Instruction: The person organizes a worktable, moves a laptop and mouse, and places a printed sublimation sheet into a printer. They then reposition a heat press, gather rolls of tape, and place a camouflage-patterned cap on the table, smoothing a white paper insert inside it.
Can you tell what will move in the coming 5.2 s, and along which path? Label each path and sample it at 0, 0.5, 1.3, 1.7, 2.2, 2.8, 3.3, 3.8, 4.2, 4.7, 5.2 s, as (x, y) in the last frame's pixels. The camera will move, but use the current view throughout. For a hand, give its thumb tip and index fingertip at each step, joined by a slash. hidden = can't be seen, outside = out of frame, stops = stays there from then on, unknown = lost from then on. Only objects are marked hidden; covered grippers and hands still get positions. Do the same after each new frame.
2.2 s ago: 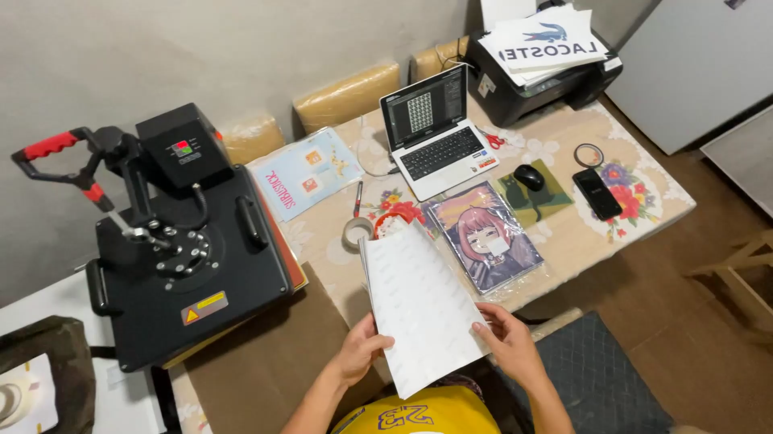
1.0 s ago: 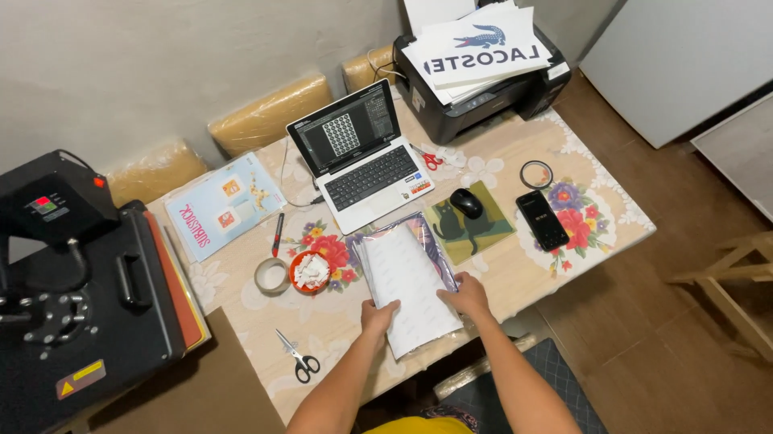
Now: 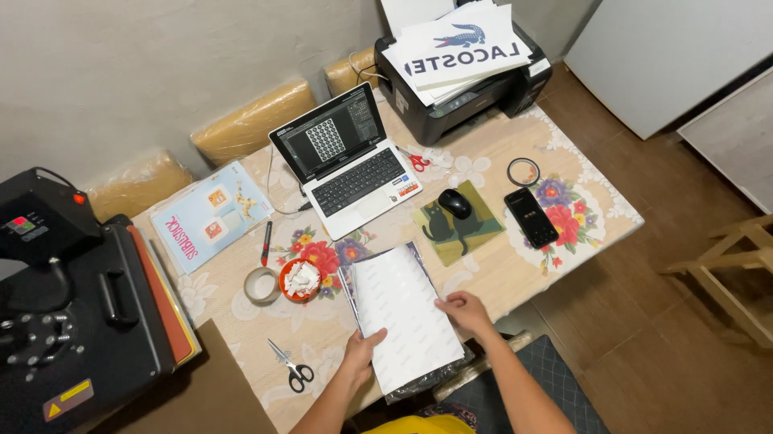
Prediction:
white patterned paper sheets: (403, 318) (405, 329) (408, 328) (429, 318) (468, 322) (520, 279) (524, 271) (527, 258) stops
anime print in plastic sleeve: (417, 277) (427, 294) (432, 287) (456, 278) (506, 279) (518, 227) (513, 224) (501, 229) (496, 234) stops
black smartphone: (530, 217) (530, 217) (559, 206) (581, 219) stops
black-handled scissors: (294, 368) (294, 368) (294, 368) (294, 368) (294, 368) (294, 368) (294, 368) (294, 368) (294, 368) (307, 372) (365, 355)
left hand: (386, 330)/(376, 324) (385, 340)/(378, 338) (390, 331)/(384, 324) (411, 322)/(406, 313) (446, 319)/(437, 310) (472, 273)/(459, 246) (380, 383)/(377, 380) (327, 425)/(324, 419) outside outside outside
right hand: (436, 301)/(445, 301) (526, 225)/(555, 214) (549, 223)/(571, 207) (504, 248)/(512, 235) (505, 314)/(503, 296) (532, 291)/(546, 286) (531, 283)/(550, 292) (471, 299)/(511, 305) (303, 390)/(314, 367) (297, 403)/(309, 375) (355, 381)/(363, 370)

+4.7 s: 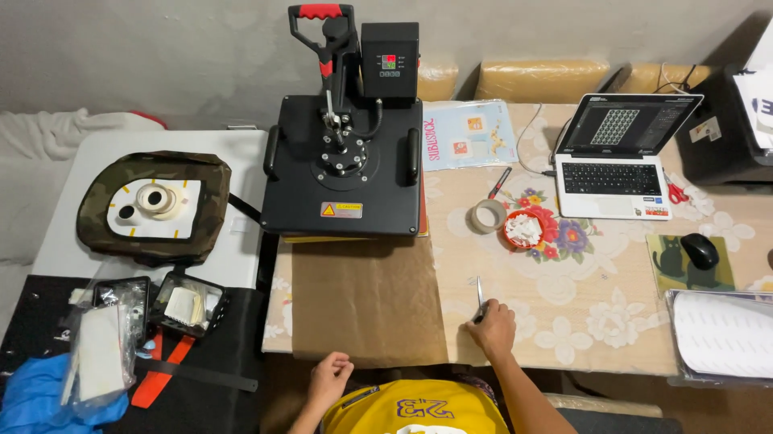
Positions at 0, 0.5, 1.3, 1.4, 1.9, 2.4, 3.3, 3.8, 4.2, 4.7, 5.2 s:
black-handled scissors: (479, 304) (533, 322) (628, 306) (628, 297) (629, 320) stops
red bowl of paper scraps: (522, 230) (522, 230) (522, 230) (522, 230) (519, 234) (662, 231) outside (757, 221) stops
red and black utility knife: (499, 183) (499, 183) (499, 183) (499, 183) (499, 183) (499, 183) (499, 183) (489, 197) (517, 224) (633, 247) (644, 240)
beige tape roll: (487, 216) (487, 216) (487, 216) (487, 216) (487, 216) (487, 216) (487, 216) (487, 218) (488, 222) (596, 237) (601, 222)
left hand: (352, 363)/(350, 359) (326, 331)/(292, 327) (371, 340)/(339, 328) (376, 345)/(345, 335) (395, 381)/(382, 370) (404, 372)/(393, 363) (445, 338)/(442, 335) (485, 256)/(482, 230) (479, 243)/(481, 240) (579, 256)/(579, 254) (509, 251)/(508, 230)
right hand: (466, 322)/(486, 307) (528, 337)/(537, 332) (628, 317)/(642, 312) (624, 299)/(640, 290) (530, 242)/(526, 246) (665, 251)/(653, 248) (738, 261)/(751, 259) (495, 198)/(490, 184) (532, 229)/(525, 222) (644, 251)/(640, 243) (531, 194)/(540, 181)

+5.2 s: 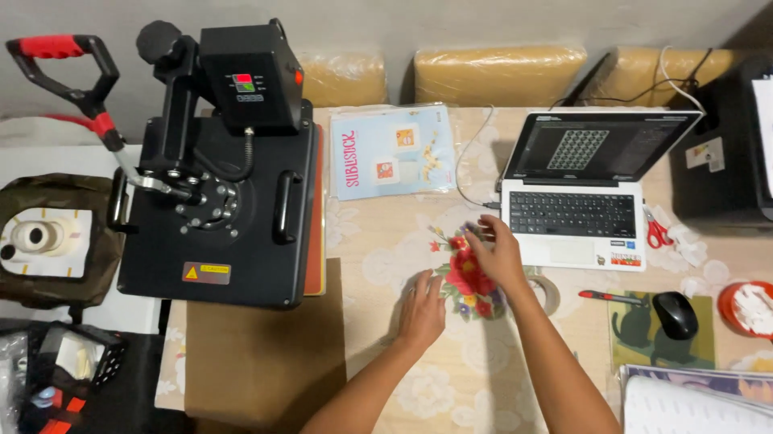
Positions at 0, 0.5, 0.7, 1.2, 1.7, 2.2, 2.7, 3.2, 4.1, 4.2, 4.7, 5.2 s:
light blue Sublistick paper pack: (393, 151) (392, 152) (393, 153) (391, 152) (383, 156) (379, 159) (382, 172) (409, 230) (470, 348) (487, 365) outside outside
left hand: (441, 302)/(440, 278) (389, 304)/(380, 291) (392, 275)/(376, 259) (401, 286)/(391, 259) (399, 287)/(392, 259) (399, 288)/(392, 259) (407, 269)/(389, 251) (394, 235)/(399, 236) (438, 354)/(442, 323) (450, 367)/(456, 332) (470, 326)/(542, 369) (641, 348)/(643, 331)
right hand: (467, 236)/(482, 217) (424, 166)/(452, 150) (421, 169)/(452, 148) (423, 163)/(458, 148) (416, 154)/(434, 155) (419, 161)/(435, 161) (416, 180)/(426, 181) (439, 248)/(450, 251) (511, 400)/(516, 374) (519, 427)/(529, 399) outside outside

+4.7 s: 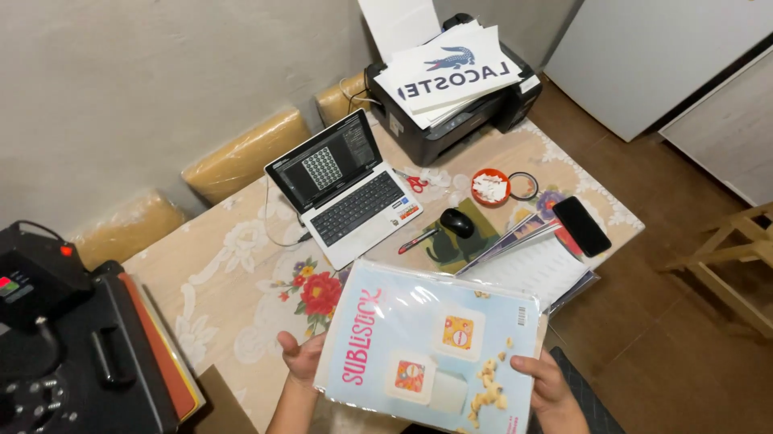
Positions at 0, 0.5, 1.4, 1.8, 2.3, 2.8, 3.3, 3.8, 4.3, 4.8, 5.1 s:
light blue Sublistick paper pack: (429, 350) (488, 246) (454, 76) (455, 83) (467, 64) (459, 84) (460, 80) (459, 76) stops
stack of Lacoste logo printouts: (449, 75) (449, 75) (449, 75) (426, 53) (417, 136) (418, 58) (420, 54) (421, 51) (417, 135) (404, 110) (404, 110)
left hand: (281, 335)/(354, 325) (413, 263)/(417, 252) (431, 67)/(411, 74) (421, 97)/(397, 109) (423, 79)/(401, 93) (424, 100)/(400, 111) (424, 98)/(400, 110) (423, 93)/(399, 103) (419, 89)/(396, 97) (419, 125)/(396, 121) (401, 275)/(390, 268)
right hand: (514, 362)/(498, 328) (636, 239)/(561, 215) (497, 81)/(510, 71) (497, 84)/(509, 80) (512, 57)/(529, 45) (499, 87)/(514, 82) (500, 77)/(518, 69) (499, 76)/(520, 67) (496, 74)/(517, 64) (495, 100)/(524, 85) (460, 192)/(472, 177)

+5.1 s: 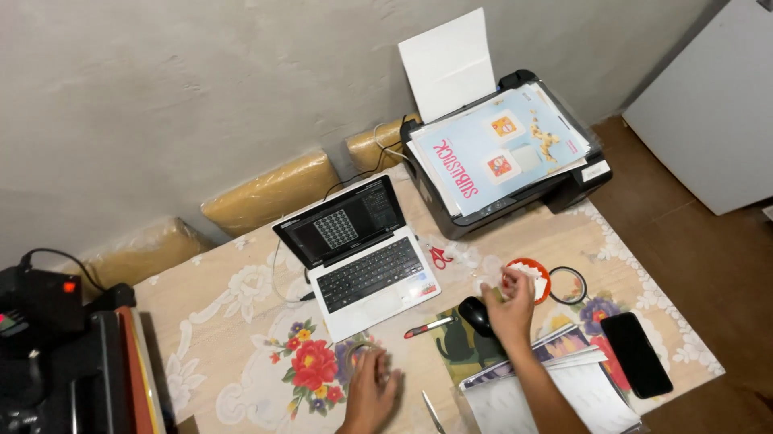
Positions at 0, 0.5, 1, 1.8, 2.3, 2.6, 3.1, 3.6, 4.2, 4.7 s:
black computer mouse: (476, 316) (476, 316) (476, 316) (476, 316) (480, 315) (473, 318) (366, 355) (263, 424) (421, 325) (487, 331)
left hand: (398, 370)/(389, 355) outside outside outside outside (299, 411)/(293, 401) (294, 414)/(292, 388) outside/(232, 405) outside/(255, 405) outside
right hand: (484, 284)/(502, 268) outside outside (481, 369)/(508, 347) (473, 341)/(495, 318) (467, 332)/(489, 307) (385, 362)/(376, 342) (284, 425)/(273, 393) (416, 339)/(442, 316) (475, 344)/(504, 318)

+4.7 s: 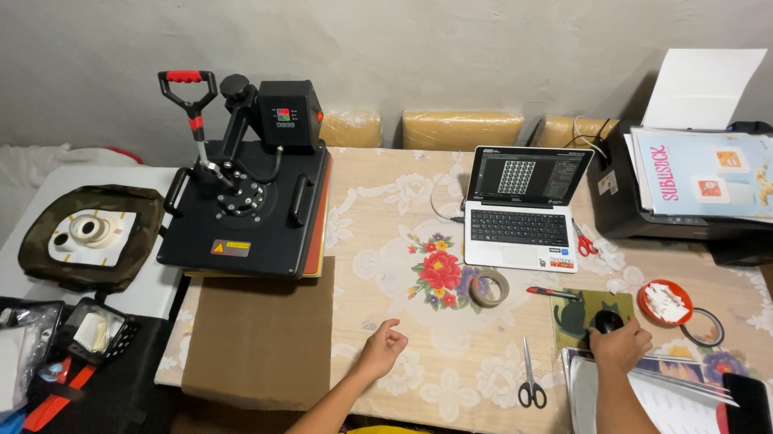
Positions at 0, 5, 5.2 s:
left hand: (405, 337)/(400, 322) (223, 221)/(226, 213) (245, 183)/(253, 175)
right hand: (591, 327)/(631, 319) (305, 350)/(309, 347) (261, 314)/(259, 288)

